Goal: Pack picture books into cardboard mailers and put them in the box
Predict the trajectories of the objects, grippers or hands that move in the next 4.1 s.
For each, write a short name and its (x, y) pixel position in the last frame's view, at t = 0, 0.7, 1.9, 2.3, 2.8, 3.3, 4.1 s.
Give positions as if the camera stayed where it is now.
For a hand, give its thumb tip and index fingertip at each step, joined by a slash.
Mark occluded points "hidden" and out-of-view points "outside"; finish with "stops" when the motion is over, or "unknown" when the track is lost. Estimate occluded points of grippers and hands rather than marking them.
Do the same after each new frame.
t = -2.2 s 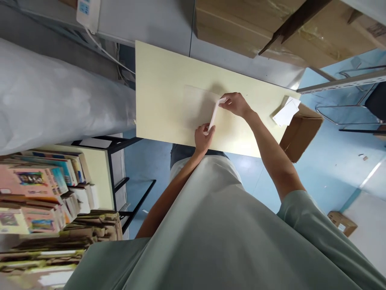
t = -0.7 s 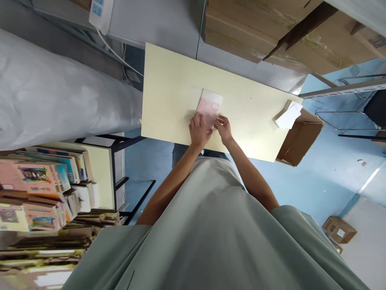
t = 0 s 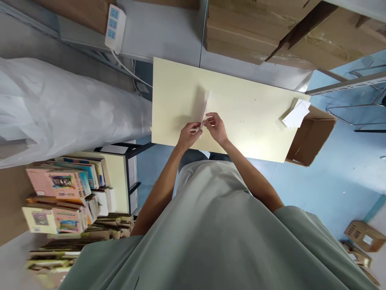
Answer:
pink picture book in translucent wrap: (205, 111) (192, 112) (169, 99) stops
left hand: (200, 131)/(201, 125) (178, 123)/(180, 119) (143, 128)/(149, 123) (105, 183)/(119, 169) (36, 254)/(63, 224) (79, 265)/(63, 264) (90, 288)/(66, 287)
right hand: (204, 120)/(205, 117) (201, 122)/(204, 117) (167, 123)/(171, 120) (142, 156)/(153, 148) (67, 228)/(90, 205) (34, 288)/(60, 257) outside/(59, 282)

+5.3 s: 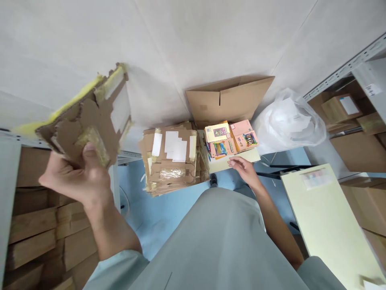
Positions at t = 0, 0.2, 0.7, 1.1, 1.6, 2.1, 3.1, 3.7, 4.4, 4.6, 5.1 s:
small cardboard mailer box with white labels: (90, 117) (110, 127) (234, 145) (305, 187) (342, 220) (348, 226) (344, 222) (349, 227) (345, 227) (351, 230) (352, 229)
left hand: (100, 148)/(87, 157) (107, 144)/(94, 150) (220, 143)/(211, 136) (300, 174)/(289, 163) (336, 201)/(328, 195) unknown
right hand: (230, 162)/(229, 160) (231, 158)/(230, 156) (282, 168)/(282, 161) (338, 219)/(331, 215) (376, 257)/(358, 248) (375, 261)/(359, 250) unknown

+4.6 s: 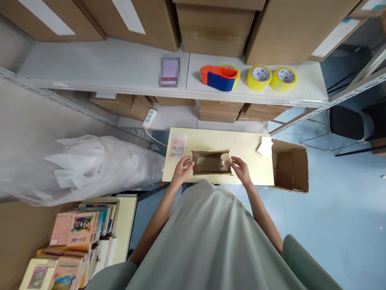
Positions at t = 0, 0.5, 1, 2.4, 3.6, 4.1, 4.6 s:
orange and blue tape dispenser: (220, 77) (220, 77) (220, 77) (220, 77) (215, 75) (217, 81) (211, 130)
left hand: (195, 161)/(191, 158) (198, 174)/(198, 164) (196, 162)/(193, 150) (194, 162)/(197, 157) (209, 103)/(212, 100) (192, 122)/(196, 118) (164, 131)/(164, 119)
right hand: (229, 160)/(230, 159) (224, 174)/(222, 168) (227, 164)/(225, 157) (225, 161)/(224, 158) (210, 75)/(217, 70) (215, 85)/(226, 83) (202, 143)/(214, 133)

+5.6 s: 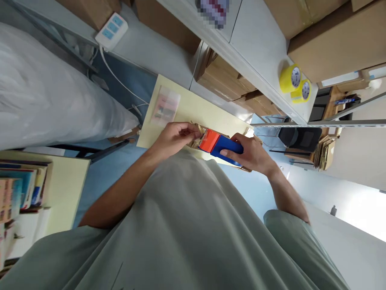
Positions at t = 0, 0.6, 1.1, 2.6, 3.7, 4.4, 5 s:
small cardboard mailer box with white labels: (197, 135) (197, 135) (197, 135) (194, 133) (205, 144) (216, 142) (216, 143)
orange and blue tape dispenser: (221, 146) (222, 141) (215, 142) (213, 143) (219, 152) (221, 148) (241, 158)
left hand: (207, 132)/(200, 136) (188, 131)/(183, 135) (191, 135)/(190, 137) (201, 145)/(206, 135) (195, 147)/(198, 142) (219, 140)/(217, 130) (217, 140)/(213, 128)
right hand: (217, 152)/(228, 148) (217, 144)/(234, 145) (210, 144)/(226, 145) (208, 144)/(223, 145) (219, 152)/(225, 153) (224, 148)/(226, 147) (243, 157)/(246, 161)

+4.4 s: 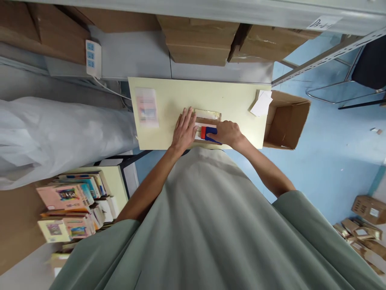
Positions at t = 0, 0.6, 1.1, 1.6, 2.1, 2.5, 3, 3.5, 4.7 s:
orange and blue tape dispenser: (210, 134) (241, 139) (237, 136) (236, 137) (235, 135) (234, 94) outside outside outside
left hand: (198, 126)/(197, 113) (200, 125)/(195, 111) (200, 125)/(194, 111) (199, 125)/(194, 111) (194, 125)/(190, 112) (197, 112)/(188, 79) (171, 9)/outside (172, 70)/(153, 13) (191, 132)/(186, 135)
right hand: (208, 134)/(216, 130) (236, 140)/(247, 143) (235, 138)/(243, 138) (229, 139)/(235, 140) (227, 136)/(235, 137) (229, 101)/(241, 101) outside outside (214, 132)/(218, 136)

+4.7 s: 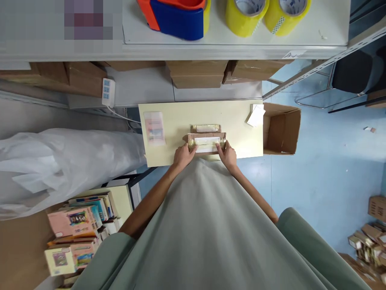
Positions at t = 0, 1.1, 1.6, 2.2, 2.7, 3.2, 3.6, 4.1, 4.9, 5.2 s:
small cardboard mailer box with white labels: (206, 140) (202, 136) (202, 134) (198, 126) stops
left hand: (196, 146)/(192, 149) (182, 151)/(187, 148) (184, 135)/(186, 127) (180, 137)/(179, 130) (184, 134)/(183, 124) (190, 135)/(190, 130) (188, 140)/(183, 126) (189, 139)/(189, 137) (189, 141)/(191, 136) (168, 137)/(165, 127)
right hand: (218, 144)/(221, 147) (215, 150)/(217, 148) (215, 134)/(217, 135) (215, 136)/(217, 136) (214, 129)/(213, 125) (210, 131)/(213, 122) (214, 132)/(216, 122) (216, 126)/(212, 113) (216, 115)/(213, 113) (211, 125)/(211, 118)

